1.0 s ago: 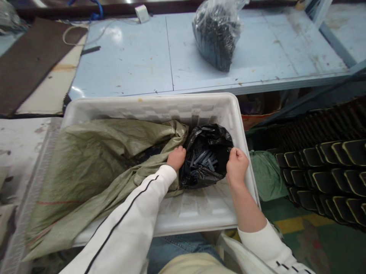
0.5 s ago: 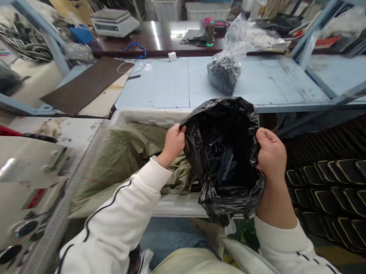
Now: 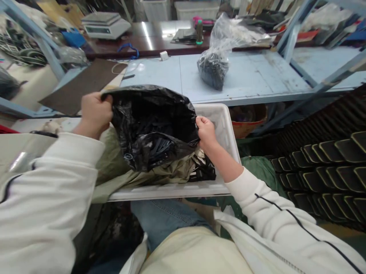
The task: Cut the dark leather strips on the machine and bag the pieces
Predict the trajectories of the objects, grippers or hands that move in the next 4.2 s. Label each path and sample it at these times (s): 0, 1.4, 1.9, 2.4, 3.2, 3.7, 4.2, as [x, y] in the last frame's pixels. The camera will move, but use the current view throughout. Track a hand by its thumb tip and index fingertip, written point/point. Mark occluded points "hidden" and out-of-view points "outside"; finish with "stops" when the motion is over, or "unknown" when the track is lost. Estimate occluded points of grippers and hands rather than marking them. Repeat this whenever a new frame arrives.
black plastic bag: [153, 126] [193, 150] [198, 146] stops
green woven sack: [134, 174] [121, 165] [124, 169] [124, 177] [123, 174] stops
bunch of dark leather strips: hidden [150, 158] [150, 158] [151, 164] [147, 167] stops
left hand: [116, 105]/[116, 114] [166, 156]/[162, 153] [178, 169]/[177, 166] [170, 186]/[171, 183] [158, 191]/[156, 190] [156, 190]/[154, 191] [156, 188]/[153, 190]
right hand: [197, 117]/[194, 124] [210, 140]/[211, 141] [162, 158]/[161, 159] [163, 159]/[164, 160] [154, 166]/[153, 157] [151, 161]/[157, 152] [151, 174]/[146, 161]

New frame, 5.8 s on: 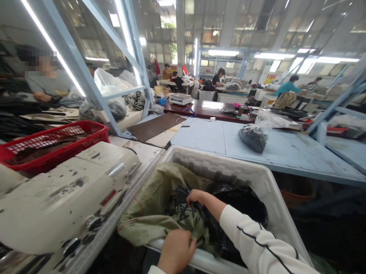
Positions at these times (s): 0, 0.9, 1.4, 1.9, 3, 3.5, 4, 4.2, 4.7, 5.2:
black plastic bag: [239, 207] [235, 221] [233, 220] [234, 216] [228, 204] stops
bunch of dark leather strips: [184, 198] [243, 227] hidden hidden hidden hidden hidden hidden hidden hidden
bunch of dark leather strips: hidden [187, 204] [187, 204] [187, 204] [179, 201] [181, 198] [176, 196] [174, 200] hidden hidden
bunch of dark leather strips: hidden hidden hidden hidden hidden hidden hidden hidden [164, 218] [169, 209]
right hand: [190, 204]/[190, 204] [235, 217]/[236, 217] [227, 197]/[226, 199] [233, 198]/[238, 198] [192, 202]/[191, 200] [188, 200]/[189, 199] [188, 203]/[189, 201] [187, 206]/[186, 205] [166, 216]/[164, 216] [169, 211]/[169, 212]

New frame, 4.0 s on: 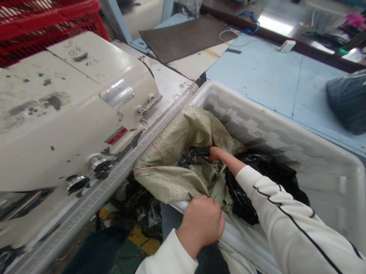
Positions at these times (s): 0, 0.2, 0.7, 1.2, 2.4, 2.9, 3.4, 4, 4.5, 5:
black plastic bag: [269, 183] [269, 183] [269, 183] [269, 183] [269, 183] [269, 183] [269, 183] [269, 183] [269, 183] [263, 187]
bunch of dark leather strips: hidden hidden [180, 163] [186, 157] [205, 148] hidden hidden hidden hidden hidden
right hand: [207, 159]/[208, 157] [206, 161]/[205, 160] [182, 162]/[180, 161] [186, 159]/[186, 159] [211, 155]/[211, 153] [269, 174]/[271, 177] [263, 174]/[264, 176] [182, 159]/[181, 157] [193, 160]/[192, 160] [274, 183]/[280, 166]

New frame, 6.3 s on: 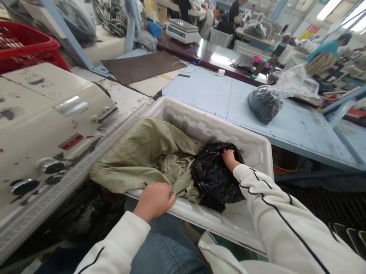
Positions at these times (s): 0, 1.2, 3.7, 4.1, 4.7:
black plastic bag: [217, 174] [214, 177] [233, 76] stops
green woven sack: [146, 158] [146, 158] hidden [182, 179] [207, 198]
left hand: [175, 193]/[168, 197] [175, 193]/[169, 196] [187, 217]/[188, 222] [185, 257]/[185, 239] [190, 141]/[190, 137]
right hand: [221, 158]/[220, 157] [230, 191]/[224, 184] unknown

